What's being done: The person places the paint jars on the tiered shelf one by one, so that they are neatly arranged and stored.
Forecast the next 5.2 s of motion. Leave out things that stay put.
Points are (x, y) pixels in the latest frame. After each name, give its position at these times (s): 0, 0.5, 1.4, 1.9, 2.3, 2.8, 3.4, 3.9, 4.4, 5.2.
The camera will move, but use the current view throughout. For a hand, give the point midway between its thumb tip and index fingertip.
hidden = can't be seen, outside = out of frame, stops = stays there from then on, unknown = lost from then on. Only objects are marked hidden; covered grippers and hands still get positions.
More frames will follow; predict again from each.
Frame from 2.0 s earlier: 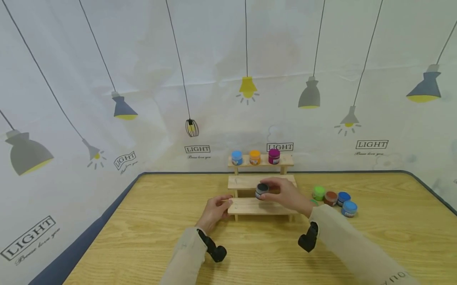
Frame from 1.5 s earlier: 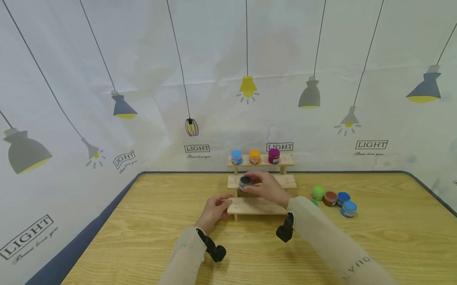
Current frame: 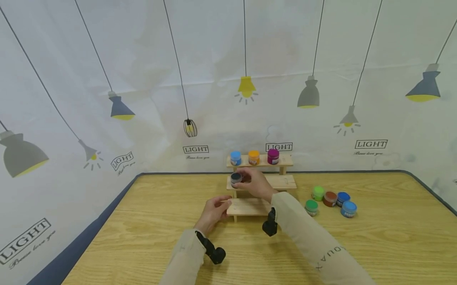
dark green-lidded paint jar: (311, 207) (311, 207) (311, 207) (311, 207) (311, 207) (311, 207) (311, 207) (311, 207) (315, 205) (298, 192)
right hand: (235, 176) (238, 176) (262, 185) (288, 192) (307, 195) (311, 199) (304, 202) (305, 202) (308, 198) (292, 187)

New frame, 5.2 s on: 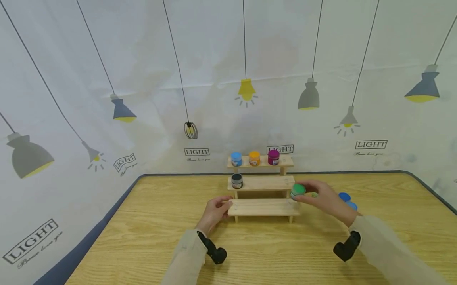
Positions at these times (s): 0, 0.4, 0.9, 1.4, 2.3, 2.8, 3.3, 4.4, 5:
dark green-lidded paint jar: (298, 192) (279, 186) (265, 184) (258, 181) stops
right hand: (292, 188) (275, 183) (261, 181) (254, 177) (253, 177) (253, 177) (260, 176) (303, 191) (338, 195)

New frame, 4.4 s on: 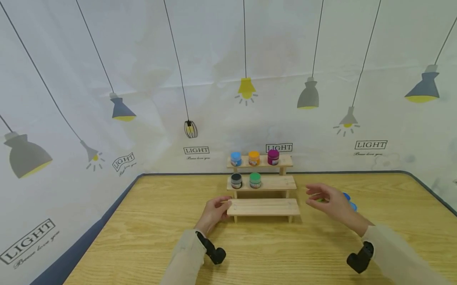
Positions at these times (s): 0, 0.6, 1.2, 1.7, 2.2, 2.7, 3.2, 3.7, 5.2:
light blue-lidded paint jar: (353, 207) (353, 207) (353, 207) (349, 208) (349, 209) (348, 210) (345, 208) (334, 203) (284, 181)
right hand: (303, 191) (338, 195) (348, 200) (342, 202) (341, 204) (341, 205) (338, 203) (329, 196) (281, 177)

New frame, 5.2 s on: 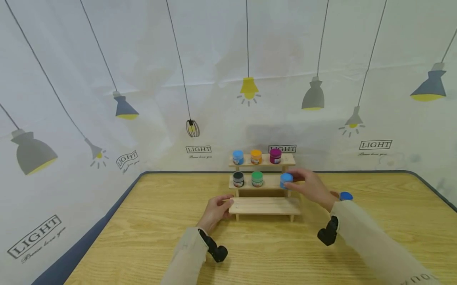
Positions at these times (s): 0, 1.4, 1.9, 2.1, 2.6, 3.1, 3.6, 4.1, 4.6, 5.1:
right hand: (283, 176) (277, 175) (278, 176) (279, 176) (292, 180) (313, 184) (340, 180) (344, 186) (340, 190) (338, 194)

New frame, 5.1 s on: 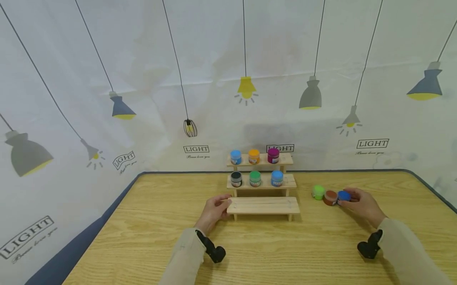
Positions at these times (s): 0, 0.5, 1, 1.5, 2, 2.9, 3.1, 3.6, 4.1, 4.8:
dark blue-lidded paint jar: (344, 197) (344, 197) (347, 198) (355, 197) (350, 195) (313, 204) (304, 204) (282, 204) (260, 203) (241, 203)
right hand: (335, 193) (336, 194) (339, 194) (347, 192) (342, 190) (307, 198) (299, 198) (278, 200) (257, 199) (239, 199)

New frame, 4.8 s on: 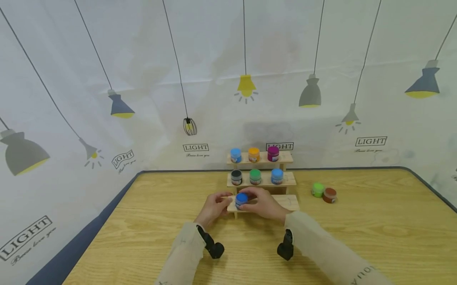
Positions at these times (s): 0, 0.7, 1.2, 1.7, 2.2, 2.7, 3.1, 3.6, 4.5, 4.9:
right hand: (239, 197) (236, 198) (235, 198) (236, 199) (239, 198) (249, 199) (265, 203) (297, 197) (326, 185) (327, 184)

